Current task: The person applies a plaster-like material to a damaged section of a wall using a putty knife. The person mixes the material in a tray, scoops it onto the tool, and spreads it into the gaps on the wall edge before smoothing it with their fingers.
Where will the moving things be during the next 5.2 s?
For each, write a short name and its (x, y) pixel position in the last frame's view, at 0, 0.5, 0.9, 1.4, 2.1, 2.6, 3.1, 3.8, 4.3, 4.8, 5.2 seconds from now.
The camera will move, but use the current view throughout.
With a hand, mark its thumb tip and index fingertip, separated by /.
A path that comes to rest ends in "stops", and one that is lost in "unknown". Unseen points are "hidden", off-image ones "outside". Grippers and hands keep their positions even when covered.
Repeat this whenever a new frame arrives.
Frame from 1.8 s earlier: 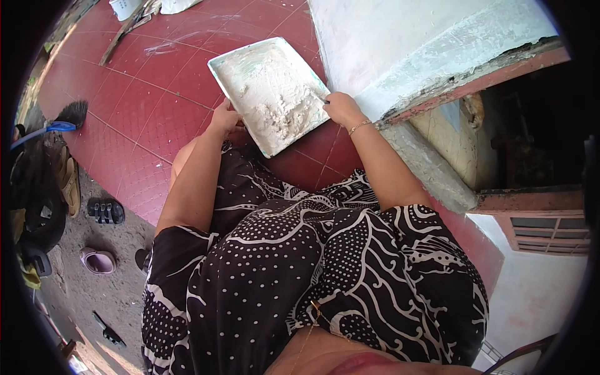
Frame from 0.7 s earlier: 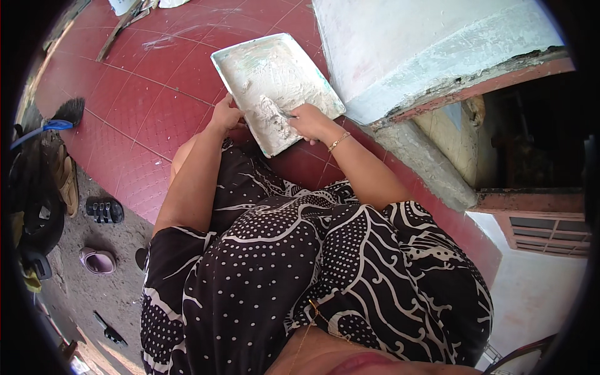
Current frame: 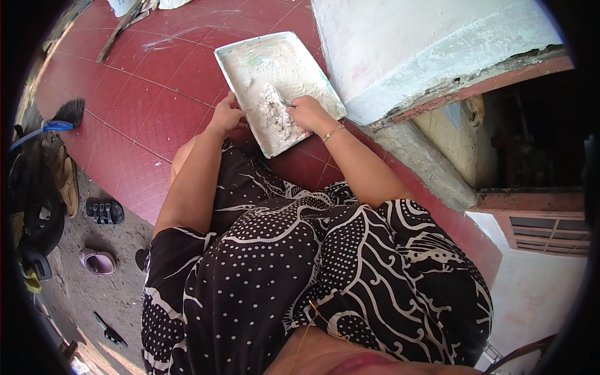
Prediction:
putty knife with dark handle: (286, 104) (296, 134) (283, 128) (296, 144) (289, 142) (291, 115) (321, 141) (314, 139) stops
crumpled pinkish-grey rag: hidden hidden hidden hidden hidden hidden (410, 224) (410, 224) (413, 235) (411, 234) (446, 210)
left hand: (246, 108)/(244, 89) (244, 111)/(246, 83) (244, 111)/(244, 84) (244, 112)/(244, 84) (246, 106)/(250, 95) (249, 111)/(253, 101) (211, 151)/(197, 129) (152, 184)/(142, 178) (147, 147)/(132, 136) (219, 189)/(179, 153) (234, 209)/(181, 154)
right hand: (289, 108)/(292, 113) (297, 124)/(298, 132) (285, 130)/(287, 137) (295, 133)/(295, 139) (285, 134)/(290, 143) (289, 101)/(286, 109) (315, 128)/(316, 139) (413, 165)/(419, 164) (393, 217)/(404, 205) (412, 217)/(418, 214) (481, 205)/(477, 189)

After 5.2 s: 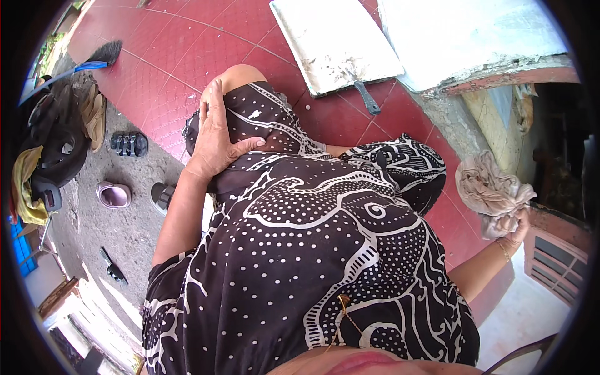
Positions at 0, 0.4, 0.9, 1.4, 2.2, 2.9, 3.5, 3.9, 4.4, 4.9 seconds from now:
white rectangular plaster tray: (336, 41) (336, 41) (336, 41) (336, 41) (336, 41) (336, 41) (336, 41) (336, 39) (348, 40) (349, 40)
putty knife with dark handle: (362, 90) (362, 90) (362, 90) (362, 90) (362, 90) (362, 90) (362, 90) (362, 90) (362, 90) (376, 77)
crumpled pinkish-grey rag: (491, 192) (362, 127) (304, 117) (275, 112) (316, 126) (302, 111) (301, 105) (303, 104) (330, 114) (342, 116)
left hand: (265, 144)/(217, 78) (258, 147)/(201, 86) (259, 144)/(206, 83) (258, 140)/(208, 83) (247, 151)/(197, 87) (244, 150)/(196, 88) (295, 63)/(280, 52) (314, 63)/(316, 68) (291, 54)/(294, 56) (292, 55)/(295, 56)
right hand: (517, 208)/(517, 190) (377, 93)/(371, 36) (292, 121)/(277, 118) (263, 126)/(246, 123) (301, 103)/(303, 101) (297, 119)/(285, 108) (302, 116)/(290, 108) (315, 125)/(303, 114) (353, 127)/(344, 120) (373, 89)/(386, 79)

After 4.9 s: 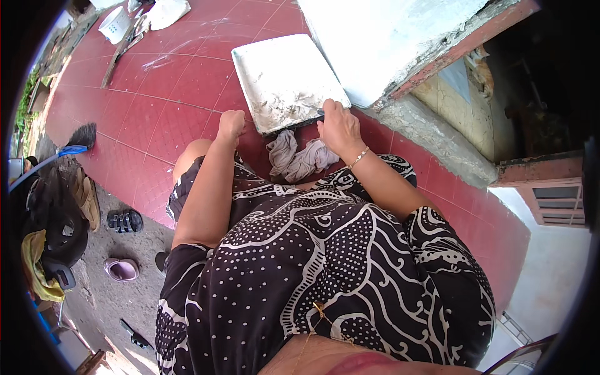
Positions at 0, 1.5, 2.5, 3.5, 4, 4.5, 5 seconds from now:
putty knife with dark handle: (319, 111) (482, 96) (497, 53) (477, 46) (465, 35) (454, 39) (437, 55)
right hand: (320, 122)/(328, 108) (477, 106)/(471, 89) (487, 64)/(486, 49) (464, 55)/(468, 46) (454, 42)/(465, 35) (441, 46)/(459, 40) (425, 68)/(441, 58)

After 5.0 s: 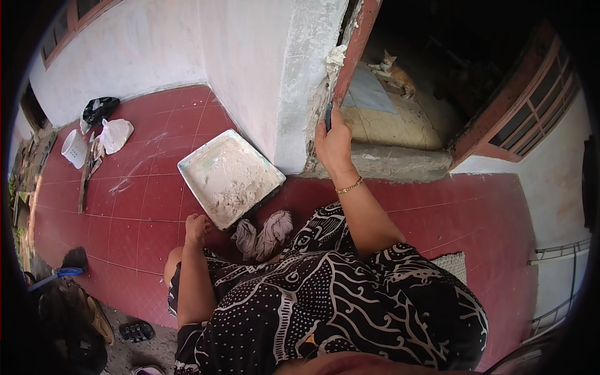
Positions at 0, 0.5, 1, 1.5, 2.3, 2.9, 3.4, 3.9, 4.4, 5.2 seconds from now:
putty knife with dark handle: (330, 101) (347, 100) (354, 104) (360, 114) (357, 73) (355, 59) (358, 53) (366, 82) (336, 121) (331, 133)
right hand: (324, 119)/(335, 101) (349, 113)/(347, 111) (367, 107)/(368, 114) (370, 116)/(367, 121) (354, 67)/(348, 70) (350, 52)/(351, 57) (359, 43)/(359, 47) (371, 75)/(369, 73) (335, 136)/(338, 122) (322, 145)/(330, 135)

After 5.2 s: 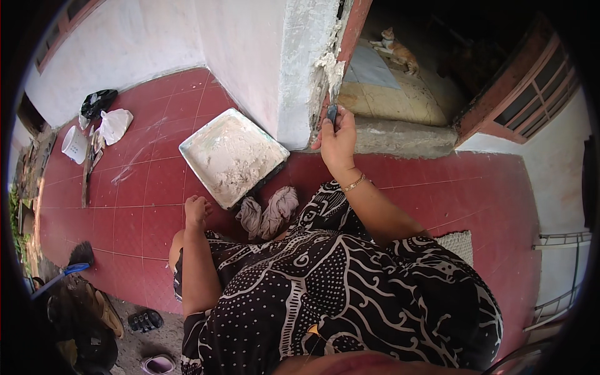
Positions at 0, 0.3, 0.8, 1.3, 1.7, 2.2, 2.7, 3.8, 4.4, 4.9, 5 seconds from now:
putty knife with dark handle: (333, 105) (328, 94) (312, 99) (319, 104) (312, 92) (320, 96) (344, 108) (259, 180) stops
right hand: (324, 118)/(332, 107) (321, 109)/(336, 90) (298, 114)/(317, 93) (306, 115)/(316, 103) (303, 90)/(314, 81) (312, 98)/(322, 84) (344, 113)/(343, 99) (301, 131)/(302, 100) (301, 104)/(311, 80) (297, 95)/(307, 73) (298, 96)/(307, 73)

